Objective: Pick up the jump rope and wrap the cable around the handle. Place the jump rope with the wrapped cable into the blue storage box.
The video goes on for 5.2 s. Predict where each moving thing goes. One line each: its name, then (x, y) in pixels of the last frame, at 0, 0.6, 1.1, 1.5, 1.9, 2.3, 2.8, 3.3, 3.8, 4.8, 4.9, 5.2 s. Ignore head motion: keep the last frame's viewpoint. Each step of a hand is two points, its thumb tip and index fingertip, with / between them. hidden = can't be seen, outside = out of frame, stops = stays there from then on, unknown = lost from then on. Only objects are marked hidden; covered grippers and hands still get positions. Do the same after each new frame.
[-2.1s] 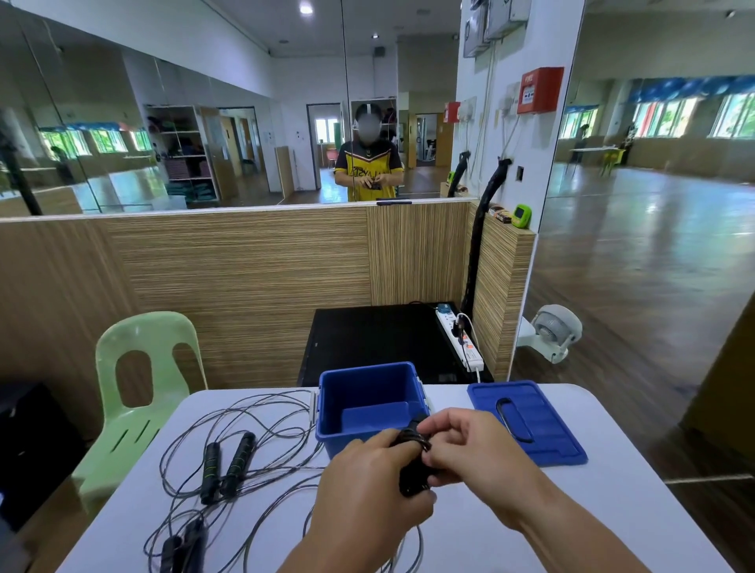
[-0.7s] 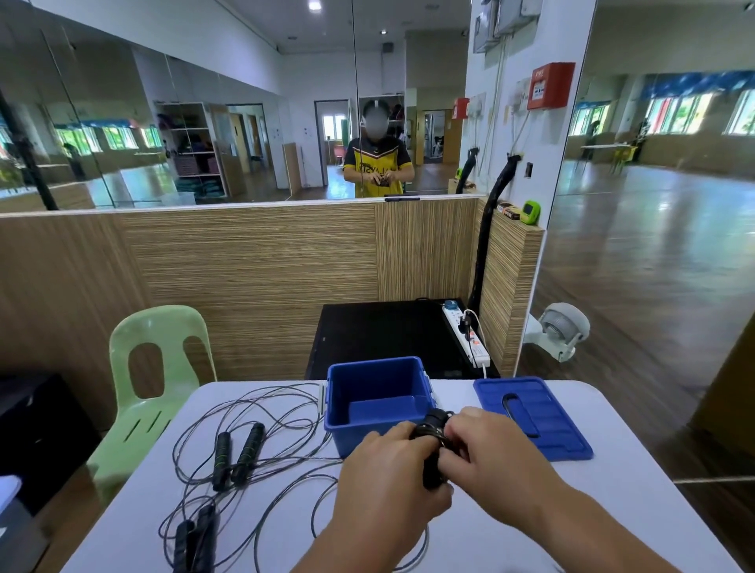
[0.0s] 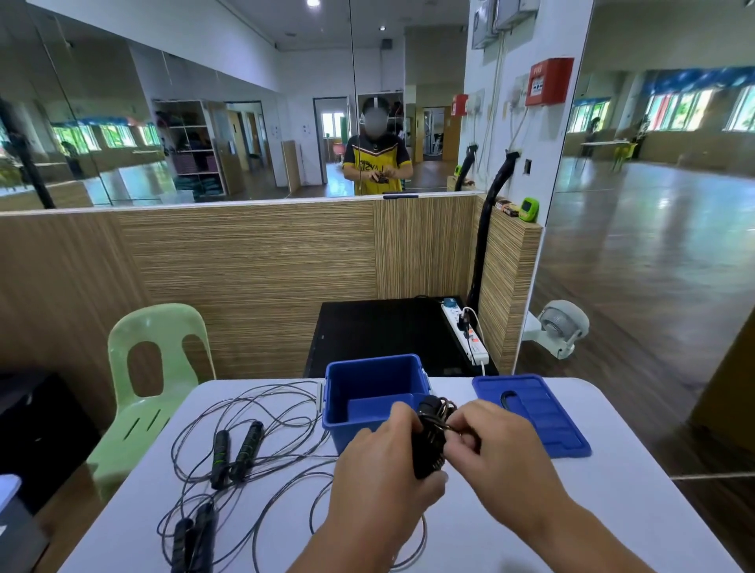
black jump rope bundle: (429, 438) (427, 447) (431, 442) (426, 446) (423, 444) (420, 448) (391, 446) (361, 421) (380, 386) (357, 390) (357, 391) (355, 402)
left hand: (445, 468)/(421, 434) (444, 463)/(430, 394) (445, 463)/(433, 394) (440, 476)/(426, 399) (437, 470)/(418, 402) (433, 460)/(414, 398) (382, 453)/(372, 407) (338, 444)/(338, 408) (328, 410)/(328, 400) (330, 403)/(307, 380) stops
right hand: (450, 438)/(458, 451) (437, 472)/(435, 479) (450, 464)/(455, 477) (446, 463)/(446, 469) (439, 464)/(458, 452) (433, 453)/(413, 450) (405, 444)/(390, 438) (381, 419)/(367, 419) (390, 388)/(380, 391) (363, 391)/(359, 396) (363, 393)/(358, 398) (362, 404)/(359, 406)

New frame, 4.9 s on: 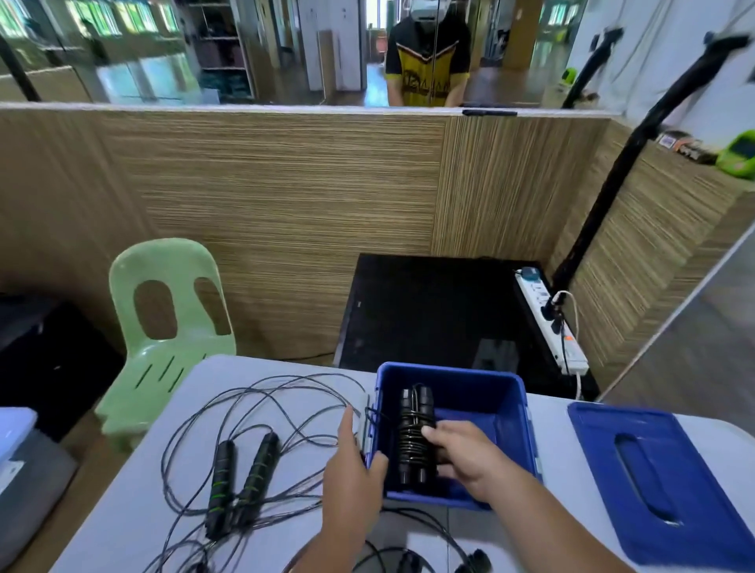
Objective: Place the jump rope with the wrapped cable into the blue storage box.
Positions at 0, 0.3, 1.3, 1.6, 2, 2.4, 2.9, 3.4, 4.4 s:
left hand: (375, 452)/(343, 406) (379, 459)/(349, 411) (378, 456)/(350, 409) (378, 456)/(348, 408) (379, 455)/(348, 406) (377, 453)/(347, 407) (377, 454)/(348, 407) (379, 447)/(352, 405) (405, 416)/(377, 389)
right hand: (423, 434)/(415, 438) (418, 442)/(413, 442) (410, 447)/(421, 449) (408, 450)/(417, 432) (400, 448)/(413, 442) (396, 449)/(414, 428) (406, 445)/(423, 421) (534, 454)/(555, 419) (527, 434)/(534, 417)

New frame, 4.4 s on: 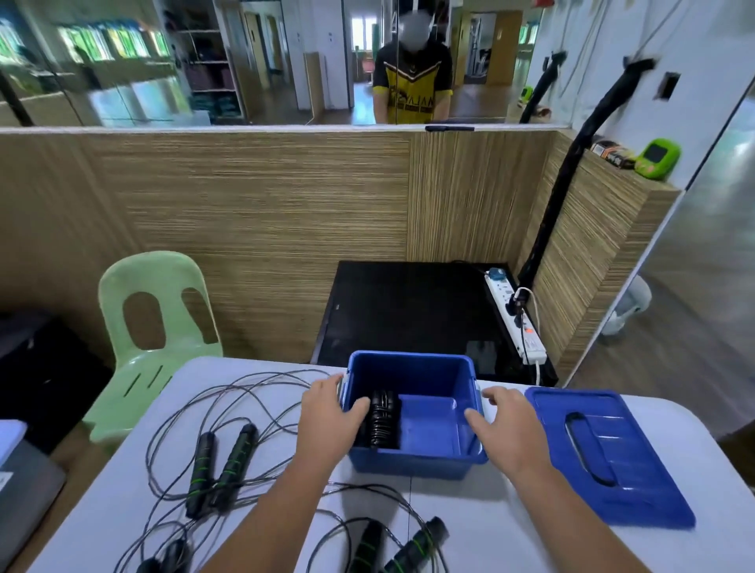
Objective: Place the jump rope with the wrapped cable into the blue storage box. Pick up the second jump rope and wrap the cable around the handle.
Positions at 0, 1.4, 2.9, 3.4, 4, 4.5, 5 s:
jump rope with black-and-blue handles: (165, 560) hidden outside outside outside outside outside
left hand: (363, 395)/(340, 374) outside outside outside outside outside outside
right hand: (472, 408)/(479, 393) outside outside outside outside outside outside

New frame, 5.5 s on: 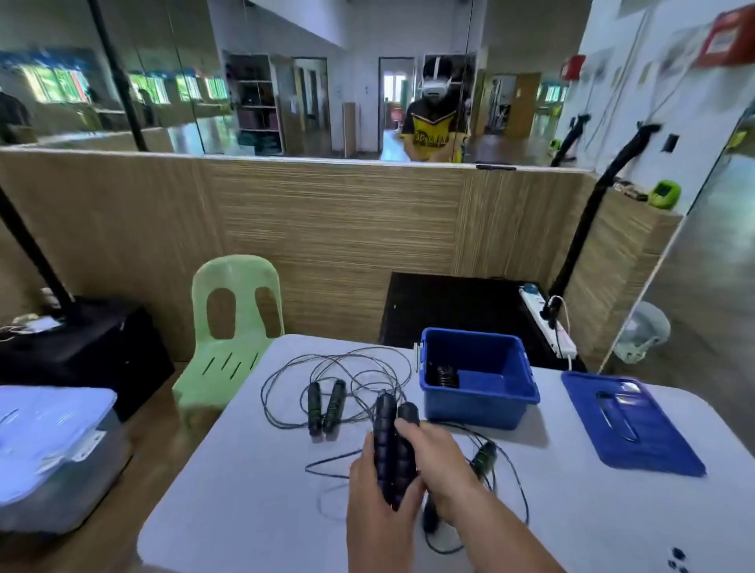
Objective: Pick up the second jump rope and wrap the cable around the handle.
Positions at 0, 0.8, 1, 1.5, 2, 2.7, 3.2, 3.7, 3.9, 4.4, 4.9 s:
jump rope with black-and-blue handles: (395, 449) (462, 448) (467, 441) (460, 411) (446, 337) (582, 277) (634, 294) (645, 259) (639, 250) (668, 240) (662, 258)
left hand: (423, 484)/(377, 431) (475, 474)/(445, 427) (496, 479)/(425, 424) (460, 465)/(463, 413) (418, 342)/(412, 350) (387, 346)/(362, 352) (380, 329)/(364, 341) (389, 218)/(392, 230) (409, 154)/(402, 171) (453, 171)/(444, 194) (429, 368)/(425, 389)
right hand: (395, 423)/(388, 440) (440, 404)/(436, 422) (441, 404)/(444, 412) (435, 400)/(444, 391) (442, 356)/(438, 310) (581, 311)/(572, 261) (627, 329)/(624, 284) (626, 289)/(626, 250) (621, 292)/(624, 239) (640, 279)/(649, 223) (652, 283)/(660, 227)

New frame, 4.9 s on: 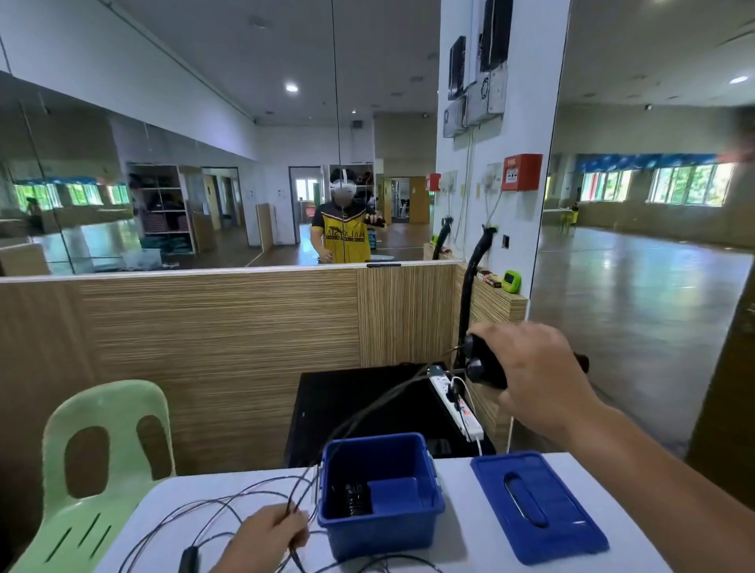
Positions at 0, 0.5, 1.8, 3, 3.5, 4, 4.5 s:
jump rope with black-and-blue handles: (490, 360) (448, 366) (384, 390) (441, 384) (431, 401) (424, 414) (430, 451)
left hand: (308, 511)/(304, 541) (367, 435)/(362, 394) (387, 391)/(364, 411) (383, 413)/(380, 461) (376, 436)/(397, 463) (403, 446)/(411, 497) (393, 413)/(356, 428)
right hand: (482, 389)/(476, 338) (437, 389)/(428, 338) (383, 407)/(380, 370) (439, 367)/(432, 328) (447, 356)/(444, 339) (453, 350)/(435, 357) (429, 395)/(429, 399)

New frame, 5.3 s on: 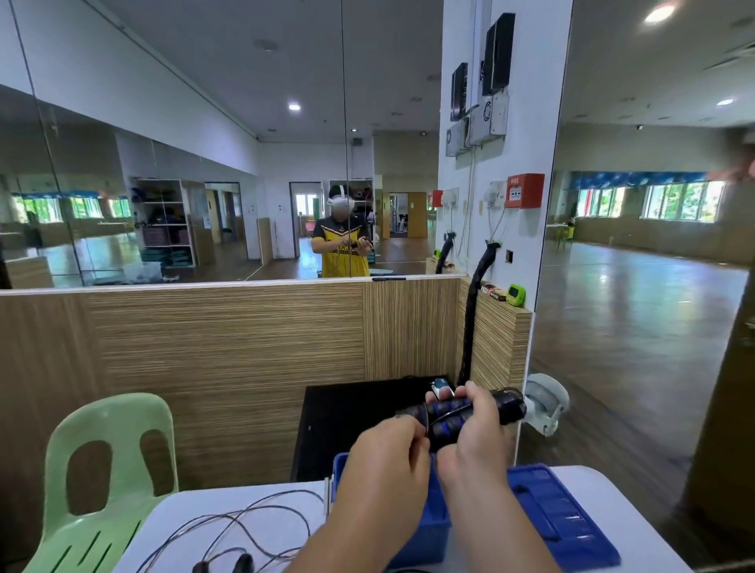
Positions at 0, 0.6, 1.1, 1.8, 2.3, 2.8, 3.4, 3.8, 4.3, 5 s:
jump rope with black-and-blue handles: (458, 418) (438, 412) (428, 399) (418, 428) (429, 456) (436, 424) (420, 425) (411, 422) (406, 427) (399, 424)
left hand: (422, 429)/(428, 435) (423, 458)/(424, 498) (431, 485)/(417, 526) (385, 461)/(382, 467) (392, 398)/(381, 428) (394, 425)/(398, 440) (413, 458)/(379, 472) (401, 461)/(385, 394) (401, 462)/(382, 410) (383, 451)/(368, 413)
right hand: (462, 382)/(455, 392) (464, 367)/(450, 375) (456, 349)/(442, 360) (445, 378)/(427, 386) (432, 412)/(410, 419) (436, 392)/(430, 390) (445, 388)/(428, 395) (448, 386)/(425, 386) (436, 388)/(398, 400) (384, 473)/(370, 497)

